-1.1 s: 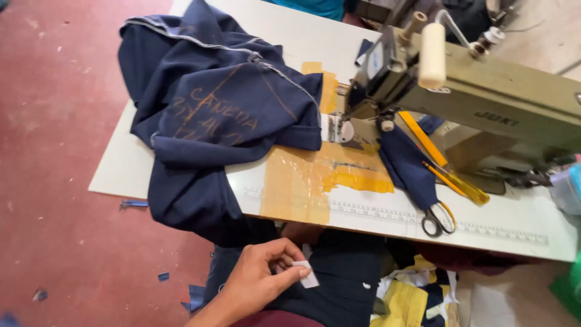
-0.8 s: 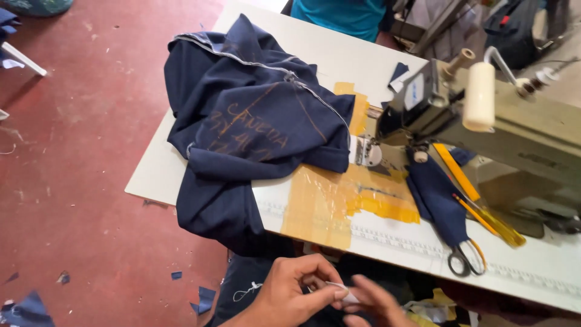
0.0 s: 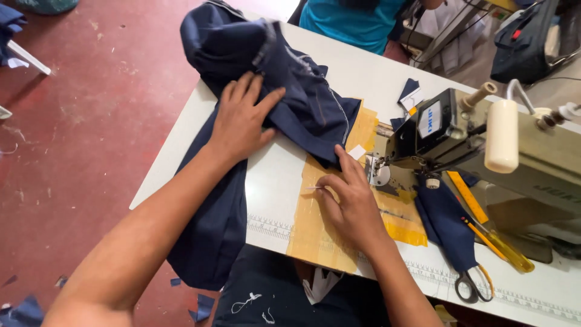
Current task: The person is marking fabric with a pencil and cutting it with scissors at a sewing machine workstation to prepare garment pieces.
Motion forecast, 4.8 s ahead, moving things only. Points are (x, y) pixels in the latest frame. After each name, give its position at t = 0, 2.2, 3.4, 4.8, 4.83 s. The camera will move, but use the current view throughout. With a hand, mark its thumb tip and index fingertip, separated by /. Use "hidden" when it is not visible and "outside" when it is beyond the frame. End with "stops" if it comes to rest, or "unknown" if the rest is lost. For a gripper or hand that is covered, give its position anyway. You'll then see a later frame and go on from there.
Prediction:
navy trousers: (259, 109) (158, 210) (258, 173) (262, 170) (264, 169)
white fabric label strip: (319, 188) (266, 322) (345, 212) (343, 222) (345, 222)
white label with handwritten name: (357, 153) (357, 153) hidden (336, 206) (338, 206)
left hand: (271, 130)/(281, 94) (225, 60)/(198, 23) (349, 197)/(355, 174) (339, 208)/(357, 201) (339, 209)/(360, 202)
right hand: (320, 190)/(319, 186) (310, 287)/(305, 293) (348, 215)/(355, 206) (382, 186)/(391, 174) (376, 184)/(388, 170)

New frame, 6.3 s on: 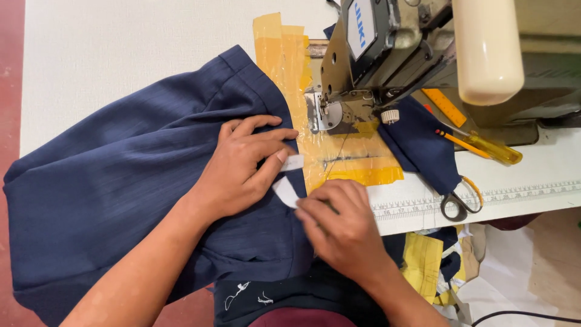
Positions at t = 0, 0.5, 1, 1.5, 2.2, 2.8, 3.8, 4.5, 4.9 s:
navy trousers: (159, 186) (180, 172) stops
white fabric label strip: (287, 193) (354, 199) (352, 195) (349, 193) (338, 189) (337, 191) (343, 195) stops
yellow pencil: (463, 144) (463, 144) (458, 146) (480, 242) (393, 198) (397, 200) (399, 196) (408, 193) (405, 196)
left hand: (282, 152)/(294, 156) (337, 223)/(349, 206) (333, 227)/(341, 204) (324, 237)/(337, 206) (332, 231)/(349, 206) (335, 226)/(348, 208) (328, 235)/(351, 212) (323, 242)/(353, 211) (332, 235)/(355, 211)
right hand: (298, 211)/(303, 202) (365, 202)/(370, 192) (476, 159)/(477, 149) (445, 229)/(460, 235) (331, 188)/(367, 200) (342, 184)/(369, 203) (347, 185)/(377, 204) stops

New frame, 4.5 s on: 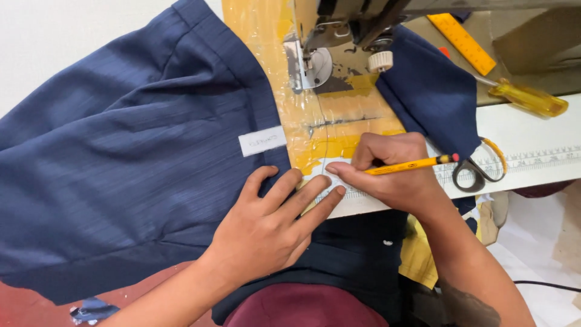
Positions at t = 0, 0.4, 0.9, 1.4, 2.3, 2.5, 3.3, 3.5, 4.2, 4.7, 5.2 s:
yellow pencil: (406, 166) (402, 170) (401, 172) (401, 174) (419, 168) (418, 167) (410, 173) (414, 171) (410, 174) (411, 175) (416, 173)
left hand: (306, 224)/(338, 190) (314, 217)/(341, 190) (316, 213)/(343, 189) (316, 212)/(344, 189) (327, 229)/(348, 186) (327, 226)/(350, 186) (333, 222)/(355, 184) stops
right hand: (330, 166)/(369, 175) (331, 161)/(369, 179) (337, 156)/(373, 176) (345, 153)/(374, 176) (338, 171)/(372, 168) (343, 161)/(376, 172) (341, 161)/(376, 176) (342, 162)/(376, 177) (340, 161)/(377, 177) (344, 159)/(382, 177) (351, 152)/(388, 174)

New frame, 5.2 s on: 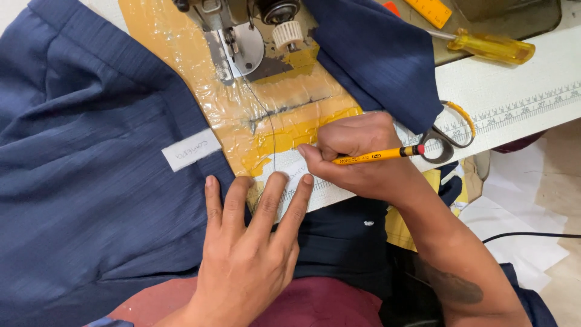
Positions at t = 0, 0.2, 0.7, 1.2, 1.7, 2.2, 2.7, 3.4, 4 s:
white fabric label strip: (290, 168) (291, 168) (288, 164) (289, 168) (306, 159) (283, 127) (265, 120) (267, 126) (234, 106)
yellow pencil: (374, 156) (375, 155) (360, 159) (377, 152) (498, 94) (467, 56) (467, 56) hidden hidden
tailor's scissors: (442, 131) (442, 131) (442, 131) (442, 131) (442, 131) (429, 144) (447, 201) (348, 189) (403, 121)
small navy fabric scrap: (379, 58) (379, 58) (379, 58) (379, 58) (379, 58) (379, 58) (384, 119) (460, 62) (460, 62)
left hand: (287, 222)/(308, 178) (287, 223)/(308, 179) (286, 224)/(306, 181) (286, 224)/(308, 178) (289, 185)/(282, 160) (264, 141)/(272, 124) (253, 119)/(260, 119) (261, 122)/(261, 127) (231, 111)/(224, 110)
right hand: (299, 143)/(343, 163) (305, 139)/(344, 161) (281, 171)/(317, 174) (287, 159)/(325, 165) (429, 105)/(456, 107) (436, 159)/(435, 133) (466, 218)/(460, 204) (378, 254)/(374, 237) (417, 183)/(426, 156)

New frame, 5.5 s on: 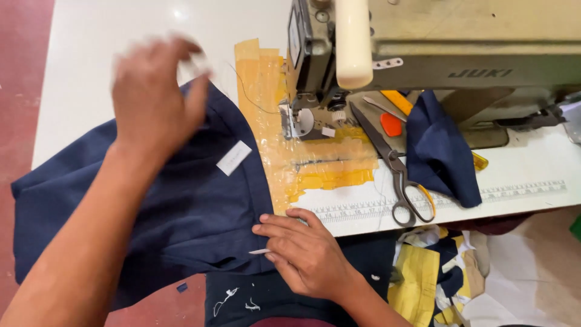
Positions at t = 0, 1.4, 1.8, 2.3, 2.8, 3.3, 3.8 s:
navy trousers: (154, 200) (129, 190) (128, 190) (140, 186) (188, 173) (193, 167) (185, 164)
white fabric label strip: (261, 252) (250, 182) (247, 174) (255, 171) (288, 128) (286, 114) (284, 105)
left hand: (216, 85)/(208, 71) (237, 172)/(237, 158) (239, 172)/(247, 164) (251, 173)/(252, 159) (286, 132)/(282, 118) (283, 119)/(281, 103) (280, 113)/(282, 88)
right hand: (268, 249)/(267, 249) (256, 163)/(247, 169) (265, 205)/(244, 193) (257, 214)/(261, 191) (286, 172)/(292, 146) (312, 171)/(311, 150) outside

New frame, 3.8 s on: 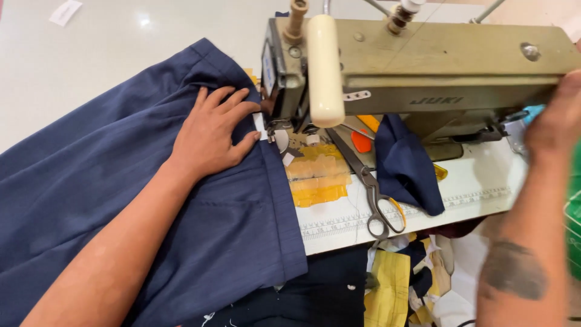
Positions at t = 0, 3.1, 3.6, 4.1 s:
navy trousers: (159, 191) (69, 276) outside outside
white fabric label strip: (261, 126) (175, 240) (160, 324) outside
tailor's scissors: (369, 180) hidden (343, 195) (343, 195)
left hand: (257, 135)/(258, 109) (184, 258)/(190, 221) (171, 314)/(159, 310) outside

